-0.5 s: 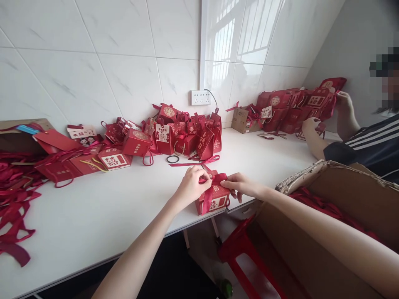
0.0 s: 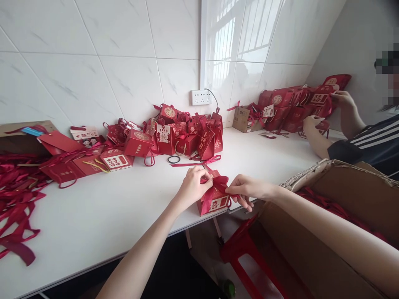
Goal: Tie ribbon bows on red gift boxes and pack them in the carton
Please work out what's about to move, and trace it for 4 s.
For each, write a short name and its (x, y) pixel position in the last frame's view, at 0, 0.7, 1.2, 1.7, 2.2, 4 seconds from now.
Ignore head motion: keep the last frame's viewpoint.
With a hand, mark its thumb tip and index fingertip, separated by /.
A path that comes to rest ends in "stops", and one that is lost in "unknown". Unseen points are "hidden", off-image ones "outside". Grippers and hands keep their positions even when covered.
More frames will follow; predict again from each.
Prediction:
red gift box with cream label: (213, 194) (214, 194) (213, 192) (213, 191) (214, 185) outside
left hand: (210, 180)/(210, 183) (212, 180)/(211, 183) (201, 176)/(193, 188) (197, 178)/(194, 189) (202, 182)/(202, 183) (311, 238)/(312, 220)
right hand: (222, 193)/(236, 202) (227, 185)/(245, 202) (217, 175)/(227, 183) (220, 177)/(229, 183) (220, 198)/(219, 163) outside

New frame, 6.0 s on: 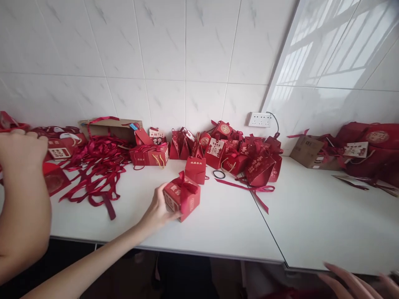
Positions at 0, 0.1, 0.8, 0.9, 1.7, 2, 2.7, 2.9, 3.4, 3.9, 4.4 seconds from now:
red gift box with cream label: (182, 197) (199, 206) (252, 225) (253, 225) (258, 225) (260, 230) (258, 235) (256, 238) (255, 236) (267, 219) (348, 256)
left hand: (182, 209)/(167, 183) (200, 223)/(185, 192) (240, 211)/(225, 221) (243, 216)/(228, 230) (261, 243)/(255, 256) (249, 200)/(236, 204) (242, 204)/(235, 212) (238, 209)/(232, 220) (241, 206)/(233, 220) (271, 252)/(271, 261) (261, 214)/(261, 220)

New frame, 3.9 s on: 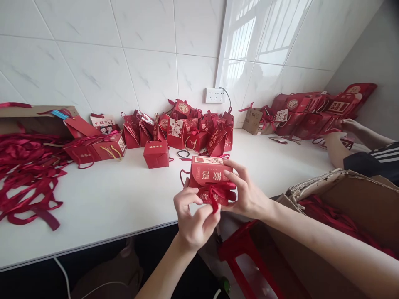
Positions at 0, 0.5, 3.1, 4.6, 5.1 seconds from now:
red gift box with cream label: (210, 181) (262, 189) hidden hidden hidden
red gift box with gold emblem: (156, 154) (156, 154) hidden (205, 192) (207, 191)
left hand: (213, 204)/(212, 210) (210, 179)/(212, 184) unknown
right hand: (216, 203)/(223, 172) (283, 175)/(262, 182) (257, 185)/(258, 186) (212, 215)/(213, 200) (209, 203)/(211, 202)

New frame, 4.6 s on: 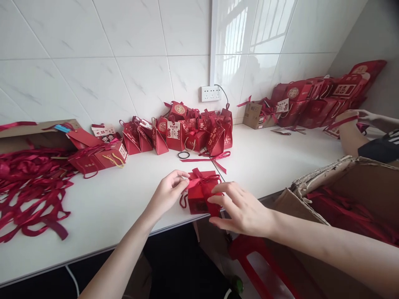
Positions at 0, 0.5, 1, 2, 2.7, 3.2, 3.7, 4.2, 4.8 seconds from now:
red gift box with gold emblem: (204, 193) (206, 191) (211, 197) (213, 197) (215, 195) (215, 195) (214, 194) (216, 194) (221, 176)
left hand: (191, 181)/(192, 181) (208, 209)/(209, 208) (210, 185)/(208, 186) (211, 184)/(211, 187) (206, 179)/(202, 185) (198, 182)/(194, 194) (201, 181)/(195, 195) (202, 180)/(196, 194) (228, 189)/(225, 199)
right hand: (212, 216)/(212, 201) (209, 203)/(211, 203) (215, 210)/(212, 212) (228, 205)/(234, 209) (220, 179)/(233, 187) (225, 179)/(233, 184) (222, 186)/(223, 178) (221, 232)/(218, 234) (225, 187)/(222, 161)

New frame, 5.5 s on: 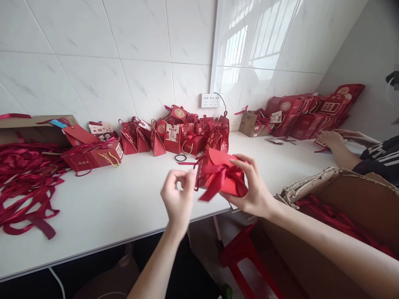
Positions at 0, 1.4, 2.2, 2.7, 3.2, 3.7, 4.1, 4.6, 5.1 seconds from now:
red gift box with gold emblem: (220, 174) (286, 180) (313, 202) (316, 206) outside outside outside outside hidden
left hand: (195, 174)/(192, 184) outside (284, 178)/(272, 171) (333, 251)/(351, 253) (325, 243)/(327, 233) (323, 250)/(328, 238) (324, 248)/(329, 237) (323, 249)/(328, 237) (322, 249)/(325, 235)
right hand: (225, 189)/(229, 162) (316, 179)/(280, 179) (312, 223)/(335, 187) (320, 224)/(356, 198) outside outside unknown

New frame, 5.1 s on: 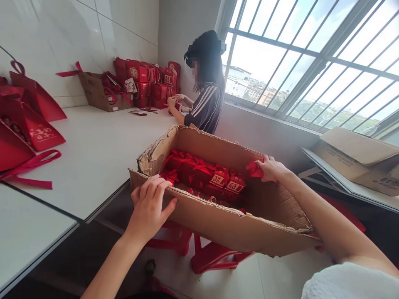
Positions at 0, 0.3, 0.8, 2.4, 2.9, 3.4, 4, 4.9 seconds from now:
red gift box with gold emblem: (256, 169) (249, 177) (249, 179) hidden hidden hidden hidden hidden
left hand: (172, 196)/(171, 184) (172, 197)/(171, 185) (171, 197)/(172, 185) (168, 208)/(167, 185) unknown
right hand: (262, 180)/(253, 165) (256, 185)/(247, 172) (256, 183)/(251, 169) unknown

